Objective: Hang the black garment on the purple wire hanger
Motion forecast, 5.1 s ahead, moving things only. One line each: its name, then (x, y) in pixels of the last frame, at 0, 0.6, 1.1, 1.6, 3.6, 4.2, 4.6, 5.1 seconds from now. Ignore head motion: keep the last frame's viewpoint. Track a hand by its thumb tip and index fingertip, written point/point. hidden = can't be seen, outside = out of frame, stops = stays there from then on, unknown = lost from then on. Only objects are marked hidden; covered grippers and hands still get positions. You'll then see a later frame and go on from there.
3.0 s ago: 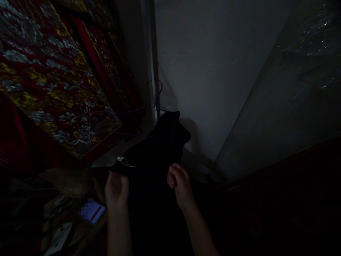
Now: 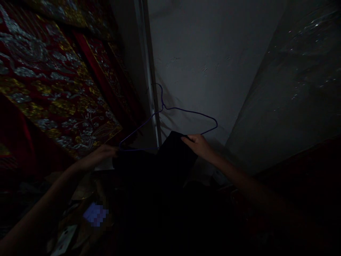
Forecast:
black garment: (155, 196) (162, 193) (168, 180) (163, 180) (165, 177) (163, 176) (162, 179) (161, 179)
purple wire hanger: (165, 124) (163, 124) (157, 112) (156, 114) (156, 117) (153, 115) stops
left hand: (117, 150)/(114, 151) (136, 130)/(142, 122) (138, 129)/(143, 117) (129, 129)/(129, 132) (158, 174)/(162, 171) (159, 193)/(149, 182) (162, 196)/(166, 192) (164, 197)/(167, 190)
right hand: (180, 138)/(190, 146) (203, 133)/(196, 127) unknown

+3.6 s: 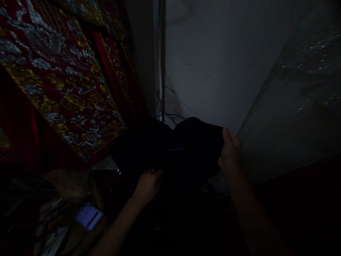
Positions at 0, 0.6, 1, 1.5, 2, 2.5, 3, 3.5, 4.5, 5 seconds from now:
black garment: (168, 181) (166, 180) (165, 182) (164, 183) (163, 180) (165, 183) (165, 182) (149, 198) (171, 220) (171, 216)
left hand: (160, 177)/(164, 174) (161, 198)/(151, 186) (164, 201)/(168, 196) (166, 202)/(169, 195) (165, 199)/(169, 197) (175, 192)/(176, 191) (166, 140)/(168, 141) unknown
right hand: (221, 128)/(215, 130) (166, 198)/(166, 197) (165, 195)/(170, 201) (168, 196)/(170, 206) (168, 181)/(165, 189) (166, 132)/(163, 139) (169, 142)/(171, 150) (179, 176)/(178, 185) (179, 179)/(164, 176) (178, 175)/(176, 179)

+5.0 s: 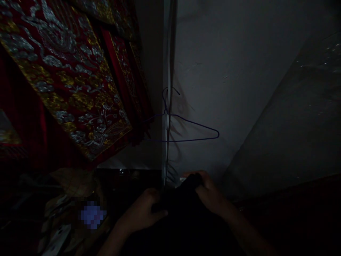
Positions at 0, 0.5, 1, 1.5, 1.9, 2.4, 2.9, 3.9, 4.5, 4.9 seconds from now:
black garment: (178, 224) (166, 203) (167, 208) (161, 205) (168, 196) (177, 189) (169, 181) (154, 182) (155, 185) (149, 182)
purple wire hanger: (170, 127) (170, 127) (170, 127) (176, 131) (168, 121) (168, 118) (165, 112) (182, 117) (172, 116) (172, 116)
left hand: (165, 213)/(166, 204) (140, 187)/(139, 190) (127, 172)/(131, 171) (141, 134)/(143, 127) (138, 128)/(139, 126) (141, 131)/(145, 126) (138, 125)/(139, 124) unknown

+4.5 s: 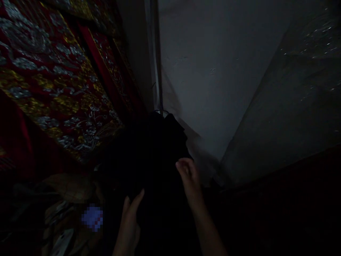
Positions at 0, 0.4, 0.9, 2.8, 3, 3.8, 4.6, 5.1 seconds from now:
black garment: (152, 181) (146, 179) (166, 176) (157, 191) (162, 198) (180, 225) (158, 201) (168, 197)
left hand: (143, 187)/(140, 185) (143, 193)/(135, 187) (168, 192)/(160, 181) unknown
right hand: (179, 161)/(179, 160) (169, 174)/(168, 182) (170, 182)/(169, 195) (165, 169)/(166, 181) (180, 174)/(178, 187) (181, 184)/(175, 186) (188, 138)/(191, 145) (190, 143)/(194, 149)

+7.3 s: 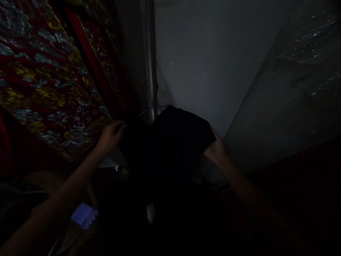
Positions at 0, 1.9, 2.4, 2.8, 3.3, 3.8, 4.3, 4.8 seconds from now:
black garment: (163, 178) (144, 174) (150, 172) (158, 175) (165, 181) (159, 178) (162, 178) (157, 176)
purple wire hanger: (156, 109) (141, 111) (145, 110) (154, 112) stops
left hand: (127, 124)/(128, 125) (86, 140)/(106, 137) (113, 172)/(114, 172) (162, 183)/(168, 173) (162, 184)/(167, 184) (170, 185)/(175, 181) (169, 182)/(162, 180) (150, 122)/(138, 121)
right hand: (202, 125)/(188, 128) (195, 102)/(184, 109) (203, 102)/(187, 109) (212, 112)/(195, 119) (209, 153)/(209, 149) (168, 187)/(168, 183) (168, 190)/(170, 194) (163, 184)/(166, 187)

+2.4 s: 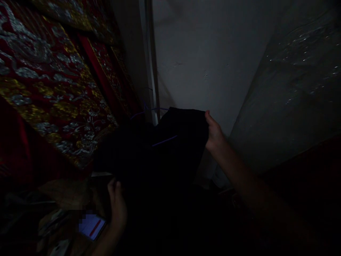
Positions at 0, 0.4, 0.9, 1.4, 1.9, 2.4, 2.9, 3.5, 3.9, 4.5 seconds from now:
black garment: (157, 178) (165, 180) (172, 186) (166, 183) (169, 184) (165, 181) (164, 179) (181, 183) (175, 190) (157, 207)
purple wire hanger: (150, 117) (158, 119) stops
left hand: (121, 179)/(121, 179) (169, 188)/(174, 178) (169, 189)/(174, 190) (178, 190)/(182, 186) (177, 187)/(169, 185) (155, 128)/(143, 128) (160, 136)/(152, 135) (162, 176)/(162, 173) (164, 139)/(155, 127) (126, 149)/(126, 147)
right hand: (204, 107)/(190, 114) (214, 116)/(198, 123) (214, 156)/(213, 152) (175, 192)/(175, 188) (176, 196)/(178, 199) (170, 190)/(173, 193) (162, 134)/(163, 138) unknown

